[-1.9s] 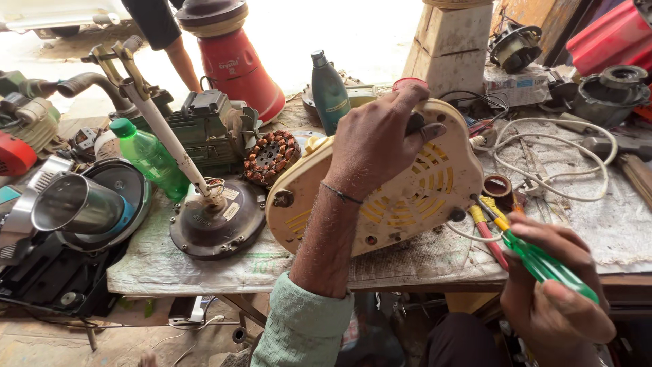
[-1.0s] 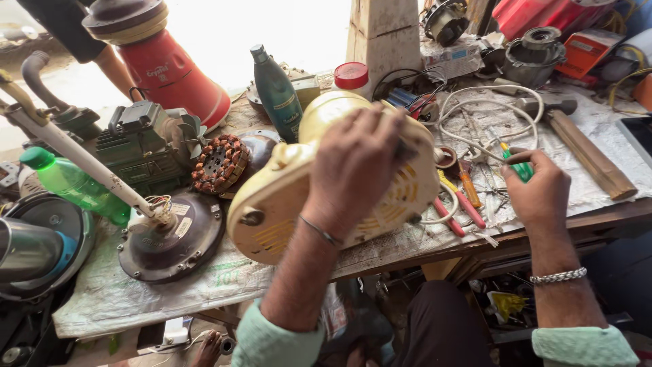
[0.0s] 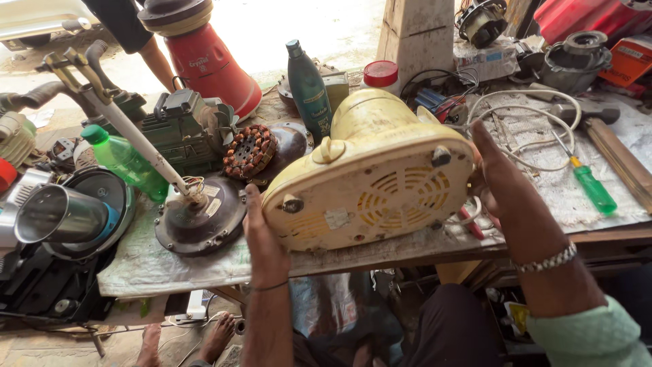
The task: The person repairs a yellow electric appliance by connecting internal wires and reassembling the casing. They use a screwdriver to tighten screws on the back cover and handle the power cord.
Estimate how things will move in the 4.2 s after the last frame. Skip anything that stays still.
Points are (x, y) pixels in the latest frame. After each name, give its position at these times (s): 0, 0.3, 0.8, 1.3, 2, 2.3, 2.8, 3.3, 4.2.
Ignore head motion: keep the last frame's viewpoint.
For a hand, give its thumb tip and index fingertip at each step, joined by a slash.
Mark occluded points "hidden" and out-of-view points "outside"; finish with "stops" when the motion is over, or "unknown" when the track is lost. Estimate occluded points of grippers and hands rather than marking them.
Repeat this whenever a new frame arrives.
yellow mixer grinder base: (367, 175) (370, 171) (358, 179) (369, 180) (378, 193) (378, 192) (377, 190) (397, 180) (391, 178)
white power cord: (525, 129) (525, 129) (525, 129) (525, 129) (525, 129) (521, 135) (520, 132) (551, 102) (529, 127)
left hand: (246, 194)/(279, 188) (237, 206)/(273, 185) (204, 247)/(249, 214) (234, 231)/(264, 221) (264, 228)/(271, 213) (262, 228)/(270, 211) (261, 229)/(271, 210) (272, 224)/(287, 202) (269, 217)/(281, 205)
right hand: (480, 130)/(451, 144) (470, 134)/(445, 143) (461, 200)/(437, 164) (456, 178)/(453, 146) (462, 221)/(486, 198) (467, 203)/(481, 185) (478, 173)/(479, 170) outside/(627, 71) (511, 182)/(510, 147)

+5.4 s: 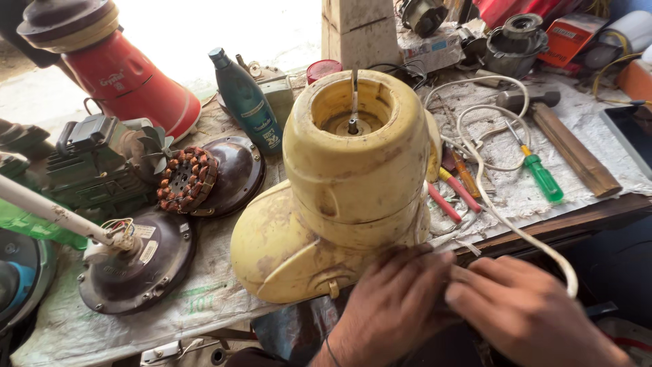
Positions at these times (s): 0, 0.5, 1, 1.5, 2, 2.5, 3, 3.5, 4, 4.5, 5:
white power cord: (494, 199) (507, 194) (542, 183) (492, 123) (470, 126) (433, 121) (391, 232) (474, 198) (489, 166) (502, 215) (471, 142)
left hand: (449, 316)/(442, 261) (437, 275)/(439, 257) (506, 213)/(499, 215) (488, 161)/(487, 166) (429, 78)/(443, 75) (290, 89)/(284, 85) (264, 209)/(275, 193) (319, 246)/(317, 226) (360, 251)/(344, 247) (377, 256)/(364, 260) (476, 262)/(440, 201)
right hand: (466, 307)/(462, 288) (526, 204)/(524, 193) unknown

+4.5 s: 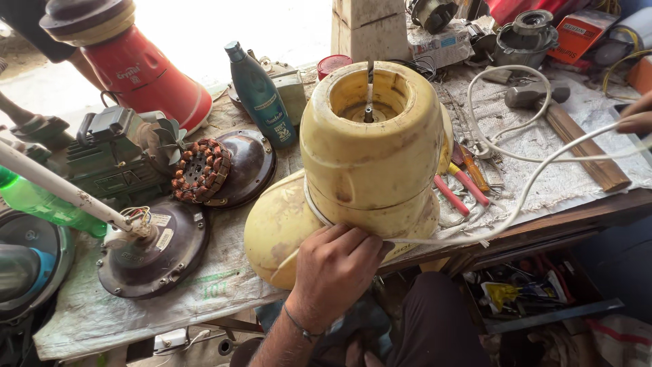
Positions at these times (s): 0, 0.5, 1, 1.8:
white power cord: (509, 209) (480, 138) (410, 140) (409, 233)
left hand: (386, 248)/(373, 251) (484, 254)/(449, 195) (401, 196)/(401, 158) (279, 210)/(269, 186)
right hand: (604, 73)/(590, 64) (476, 92)/(446, 89) (437, 66)/(420, 46) (437, 156)/(429, 160)

